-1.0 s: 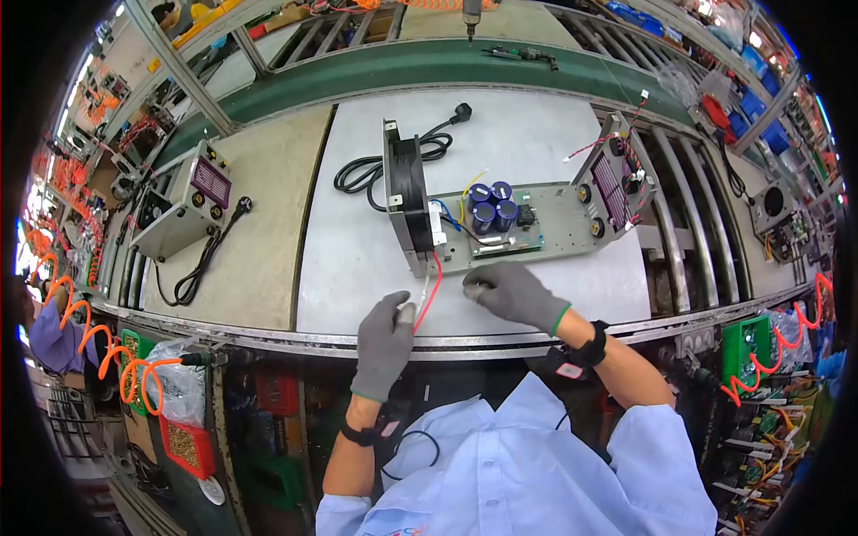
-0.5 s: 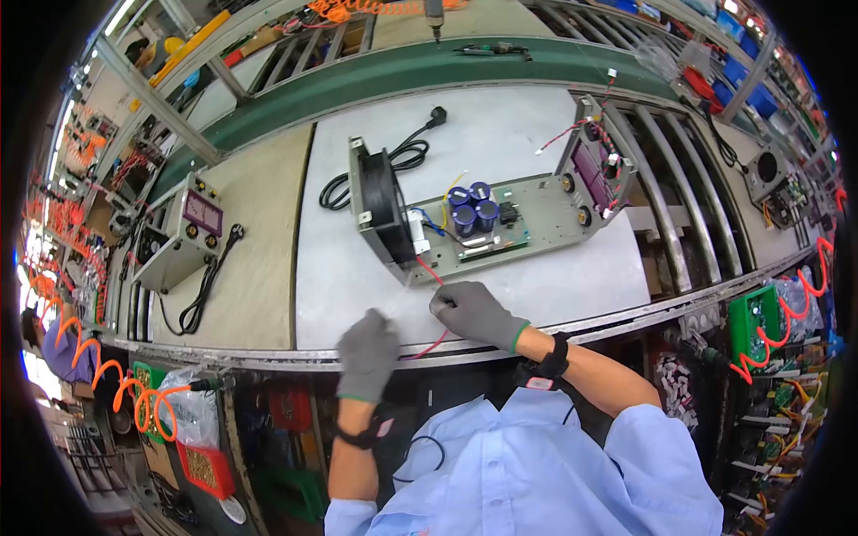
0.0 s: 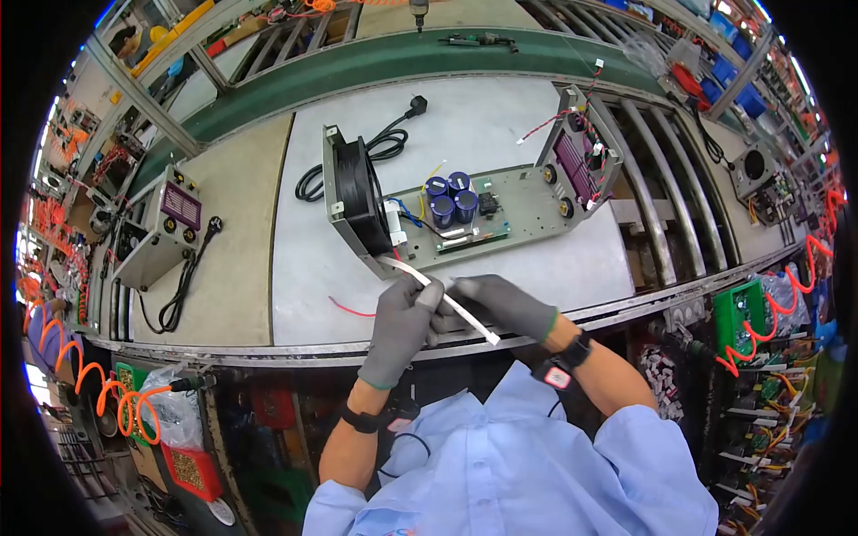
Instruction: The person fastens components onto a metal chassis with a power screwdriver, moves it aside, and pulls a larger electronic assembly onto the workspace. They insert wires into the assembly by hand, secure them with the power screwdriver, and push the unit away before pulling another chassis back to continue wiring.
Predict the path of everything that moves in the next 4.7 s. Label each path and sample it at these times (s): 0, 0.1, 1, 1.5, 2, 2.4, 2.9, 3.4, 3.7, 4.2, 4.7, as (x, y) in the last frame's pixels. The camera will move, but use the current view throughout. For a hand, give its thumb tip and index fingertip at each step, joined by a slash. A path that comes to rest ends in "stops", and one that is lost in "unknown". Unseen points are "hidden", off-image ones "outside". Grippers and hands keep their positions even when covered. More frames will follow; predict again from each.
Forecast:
white sleeved wire: (440, 293) (447, 291) (444, 206) (441, 199) (431, 197) (440, 265) (443, 196) stops
thick red wire: (369, 315) (369, 315) (369, 315) (369, 315) (369, 315) (412, 298) (480, 271) (468, 204) (462, 209) stops
left hand: (441, 283)/(440, 295) (443, 277)/(443, 292) (430, 240)/(413, 209) (427, 227)/(416, 208) (434, 260)/(428, 228) (411, 322)/(406, 313) (477, 264)/(478, 265) (435, 225)/(429, 215) stops
right hand: (454, 289)/(444, 310) (473, 309)/(471, 327) (484, 221)/(485, 220) (479, 221)/(480, 216) (483, 238)/(475, 225) (493, 254)/(474, 228) (509, 311)/(516, 310) (511, 202)/(511, 196) (501, 201)/(500, 197) stops

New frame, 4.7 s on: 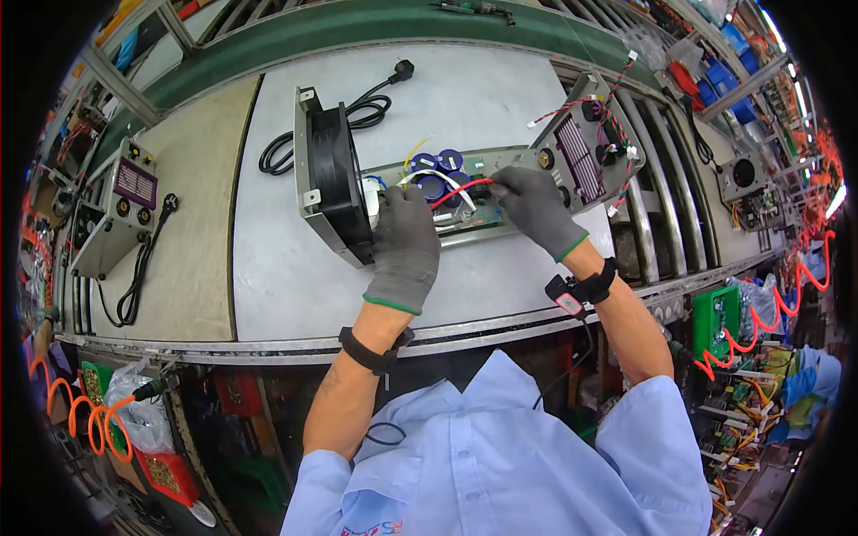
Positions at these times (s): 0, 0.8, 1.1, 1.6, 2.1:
left hand: (415, 213)/(409, 200) (451, 265)/(455, 239) (456, 261)/(452, 244) (437, 260)/(422, 256) (437, 263)/(426, 257)
right hand: (492, 189)/(492, 185) (596, 368)/(595, 368) (640, 365)/(639, 374) (649, 381)/(646, 386) (661, 382)/(671, 378)

